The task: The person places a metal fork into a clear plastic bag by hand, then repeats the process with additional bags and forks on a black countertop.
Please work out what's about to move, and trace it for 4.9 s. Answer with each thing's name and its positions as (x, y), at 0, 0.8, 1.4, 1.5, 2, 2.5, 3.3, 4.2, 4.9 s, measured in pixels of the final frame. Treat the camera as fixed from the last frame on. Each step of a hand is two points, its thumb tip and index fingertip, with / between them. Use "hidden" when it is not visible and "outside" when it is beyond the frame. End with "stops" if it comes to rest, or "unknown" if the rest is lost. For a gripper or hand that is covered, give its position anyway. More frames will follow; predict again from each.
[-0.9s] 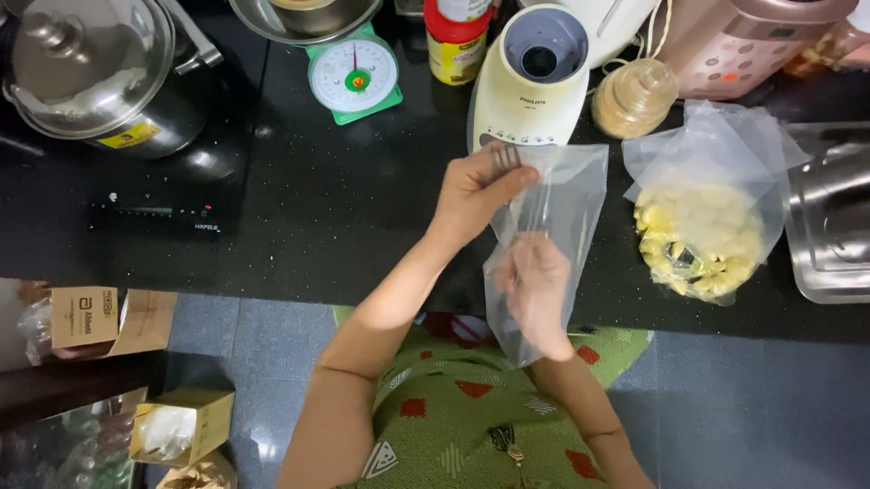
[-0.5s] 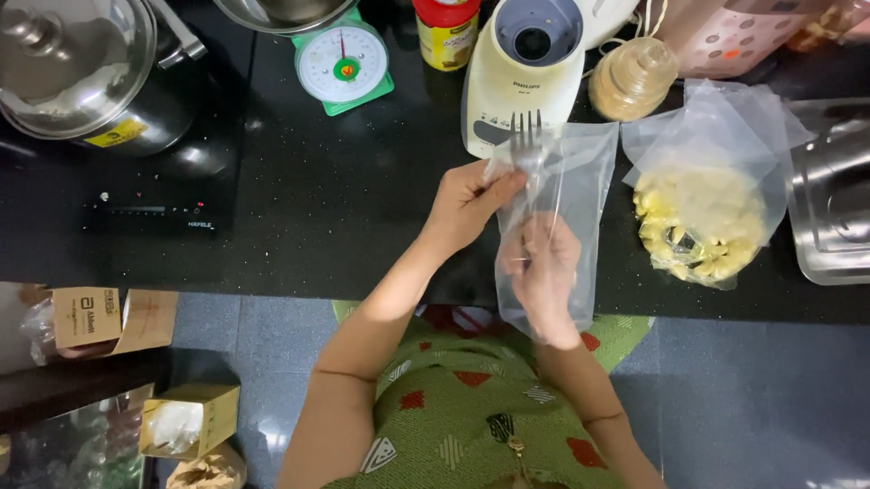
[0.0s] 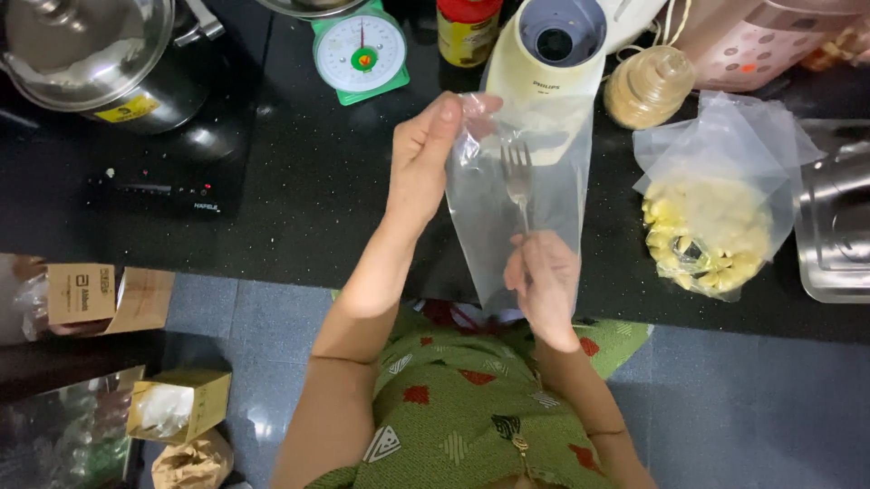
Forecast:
clear plastic bag: (519, 201) (521, 229) (523, 231) (525, 236) (529, 232) (538, 225) (512, 223) (516, 239) (532, 242)
metal fork: (523, 211) (511, 230) (507, 233) (508, 231) (504, 205) (521, 198) (508, 216) (504, 234) (491, 211)
left hand: (458, 106)/(502, 115) (495, 177)/(503, 153) (496, 188)/(507, 170) (498, 178)/(509, 170) (490, 161)/(484, 187) (454, 139)/(478, 145) (447, 140)/(464, 144) (486, 188)/(502, 168) (473, 163)/(487, 195)
right hand: (532, 240)/(514, 249) (518, 247)/(502, 270) (516, 252)/(508, 278) (514, 248)/(509, 279) (510, 227)/(519, 270) (528, 231)/(513, 254) (520, 239)/(502, 247) (513, 256)/(500, 258) (507, 236)/(491, 258)

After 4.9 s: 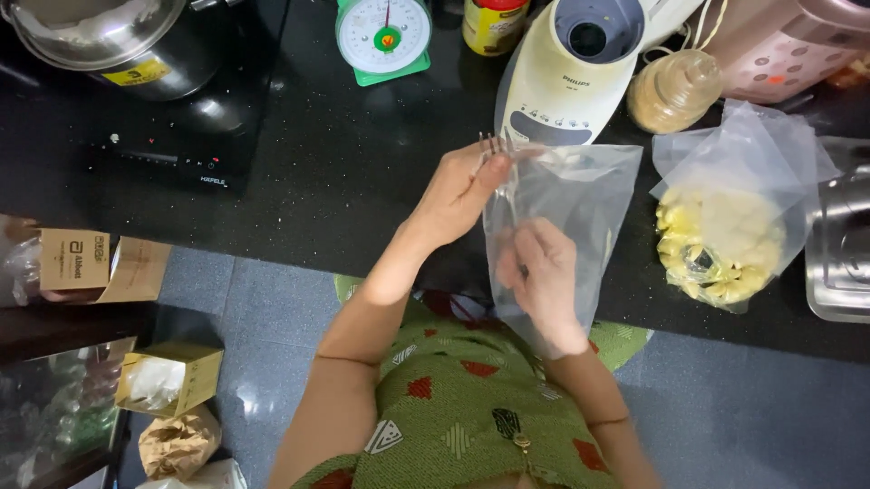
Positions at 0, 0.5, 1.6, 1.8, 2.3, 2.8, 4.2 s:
clear plastic bag: (557, 239) (551, 224) (555, 229) (547, 227) (510, 218) (478, 226) (481, 232)
metal fork: (511, 205) (516, 224) (511, 210) (502, 205) (468, 210) (466, 210) (469, 217)
left hand: (505, 153)/(514, 188) (528, 170)/(530, 110) (496, 156)/(485, 197) (481, 150)/(473, 194) (423, 165)/(440, 209) (425, 161)/(445, 150) (444, 159)/(456, 148)
right hand: (525, 232)/(508, 253) (527, 244)/(515, 259) (524, 238)/(511, 259) (515, 233)/(501, 258) (480, 230)/(469, 265) (478, 235)/(467, 248) (480, 236)/(474, 266)

